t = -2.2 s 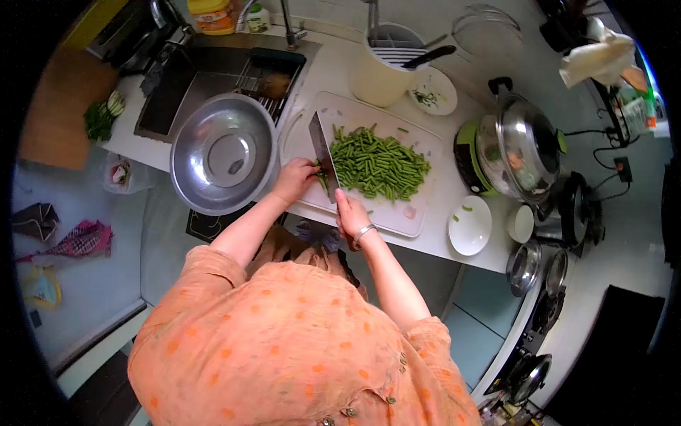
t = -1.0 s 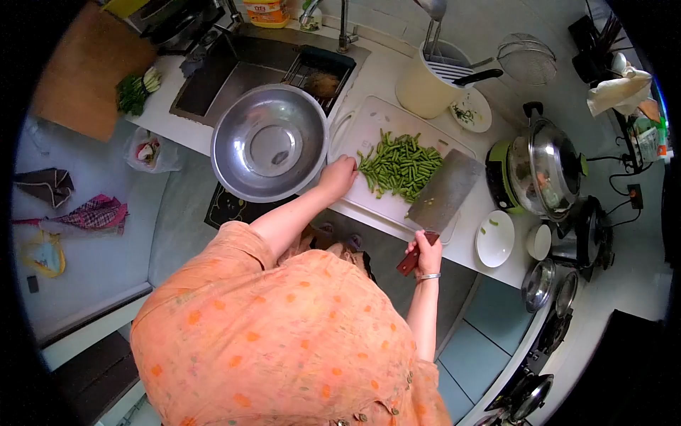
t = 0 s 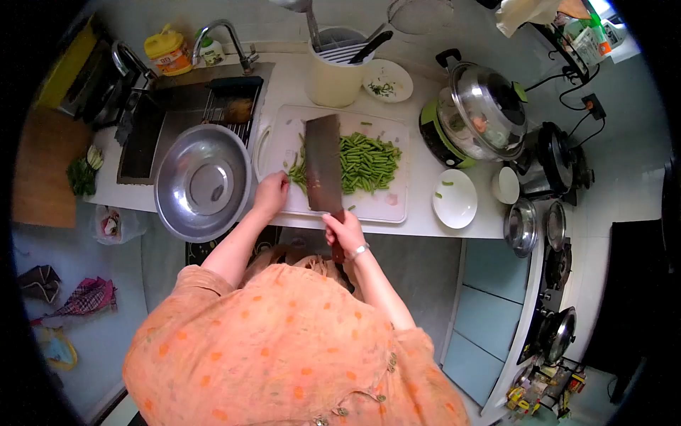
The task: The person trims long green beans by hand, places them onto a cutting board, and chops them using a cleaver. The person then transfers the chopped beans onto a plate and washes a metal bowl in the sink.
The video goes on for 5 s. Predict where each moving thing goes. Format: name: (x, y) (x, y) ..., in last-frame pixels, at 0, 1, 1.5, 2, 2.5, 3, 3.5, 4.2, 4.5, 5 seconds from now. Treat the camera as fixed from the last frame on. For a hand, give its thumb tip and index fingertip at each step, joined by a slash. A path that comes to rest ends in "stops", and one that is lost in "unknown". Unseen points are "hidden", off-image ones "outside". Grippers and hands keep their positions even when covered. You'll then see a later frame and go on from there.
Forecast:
cleaver with wooden handle: (325, 173) (403, 177) (403, 177) (463, 211) (488, 212) (491, 214) (393, 210) (377, 176) (383, 173) (449, 202)
chopped green beans: (358, 163) (336, 162) (340, 160) (329, 161) (329, 161) (329, 161) (329, 161) (331, 154) (334, 157) (331, 161)
left hand: (284, 184)/(284, 182) (412, 166)/(408, 146) (409, 164)/(408, 156) (478, 200)/(480, 192) (470, 206)/(471, 200) (435, 206)/(436, 199) (362, 209)/(369, 173) (386, 167)/(386, 148) (389, 161)/(389, 152) (458, 189)/(461, 181)
right hand: (324, 216)/(330, 224) (381, 204)/(382, 210) (378, 198)/(378, 205) (439, 217)/(437, 229) (463, 224)/(463, 229) (470, 234)/(468, 242) (378, 247)/(381, 250) (350, 199)/(351, 205) (356, 196)/(358, 203) (419, 212)/(417, 222)

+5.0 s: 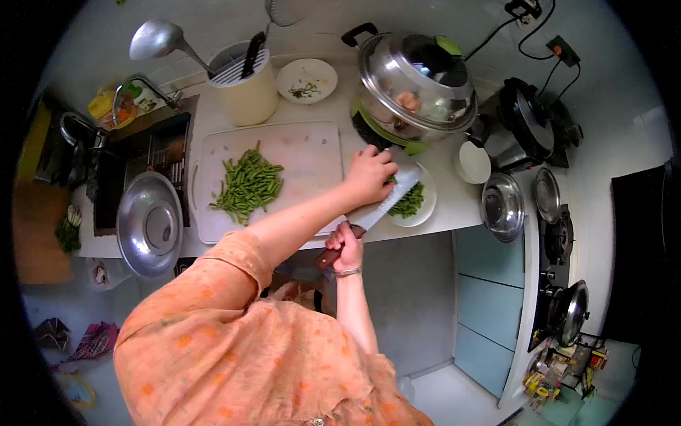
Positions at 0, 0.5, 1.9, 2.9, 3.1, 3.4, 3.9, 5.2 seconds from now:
cleaver with wooden handle: (381, 202) (442, 215) (281, 212) (409, 221) (420, 220) (433, 223) (441, 213) (410, 202)
chopped green beans: (248, 184) (248, 184) (260, 173) (410, 189) (413, 188) (407, 184) (402, 189) (402, 189)
left hand: (390, 184)/(392, 173) (420, 206)/(422, 192) (285, 197)/(278, 177) (421, 202)/(423, 188) (427, 196)/(426, 184) (426, 193)/(423, 181) (427, 208)/(430, 186) (332, 174)/(335, 161)
right hand: (344, 222)/(344, 233) (410, 235)/(411, 242) (266, 250)/(271, 257) (379, 250)/(381, 257) (393, 246)/(396, 254) (408, 250)/(410, 257) (413, 240)/(415, 245) (377, 247)/(381, 250)

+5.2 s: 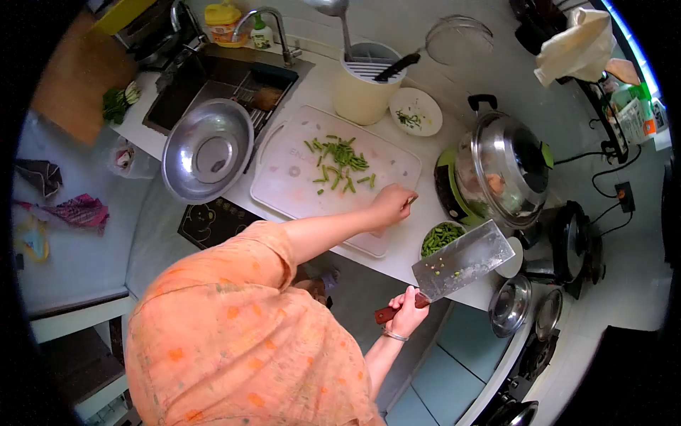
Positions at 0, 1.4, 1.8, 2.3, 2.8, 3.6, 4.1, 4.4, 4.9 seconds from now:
cleaver with wooden handle: (458, 265) (343, 189) (381, 207) (463, 277) (479, 296) (491, 311) (486, 314) stops
left hand: (405, 207)/(413, 198) (344, 168)/(338, 166) (387, 192)/(378, 187) (462, 260)/(461, 252) (453, 275)/(469, 258) (425, 262)/(459, 233) (445, 276)/(474, 251) (450, 282)/(467, 273) (457, 273)/(471, 255)
right hand: (412, 287)/(413, 292) (314, 216)/(316, 225) (339, 230)/(339, 238) (430, 285)/(428, 290) (446, 298)/(443, 305) (457, 319)/(454, 325) (452, 323)/(450, 328) stops

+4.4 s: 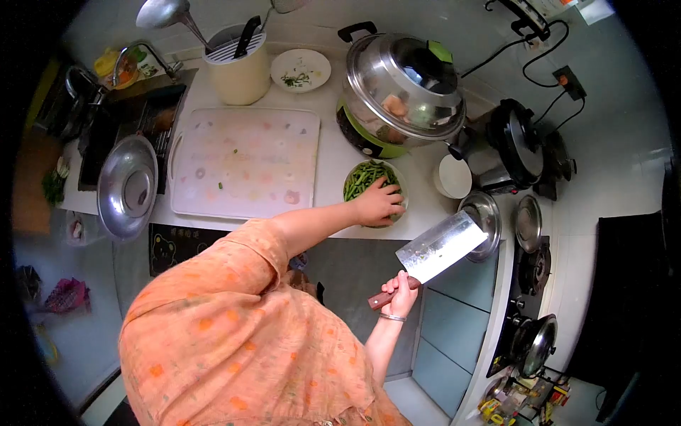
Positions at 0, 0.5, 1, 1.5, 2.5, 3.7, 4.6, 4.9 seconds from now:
cleaver with wooden handle: (436, 250) (438, 247) (434, 246) (426, 246) (386, 256) (307, 182) (239, 156) (240, 161)
left hand: (389, 225)/(404, 209) (390, 212)/(400, 189) (361, 224)/(385, 193) (348, 218)/(355, 191) (237, 152)/(235, 149) (222, 217)/(227, 225) (59, 237)/(63, 235) (54, 233)/(57, 232)
right hand: (403, 271)/(404, 276) (404, 269)/(404, 275) (400, 269)/(400, 276) (387, 272)/(386, 282) (337, 293)/(341, 297) (307, 239)/(317, 237) (213, 191)/(223, 184) (183, 194)/(193, 200)

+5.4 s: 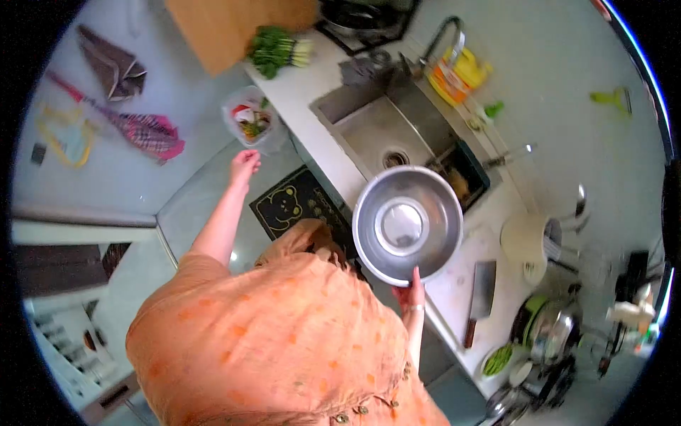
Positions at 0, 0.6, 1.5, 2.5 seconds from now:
large stainless steel bowl: (408, 226) (404, 185) (394, 133) (355, 98)
left hand: (258, 153)/(258, 151) (267, 96)/(270, 96) (267, 95)/(269, 94) (219, 127)/(220, 126)
right hand: (417, 268)/(404, 268) (413, 246)/(409, 246) (385, 157)/(380, 160) (301, 237)/(303, 239)

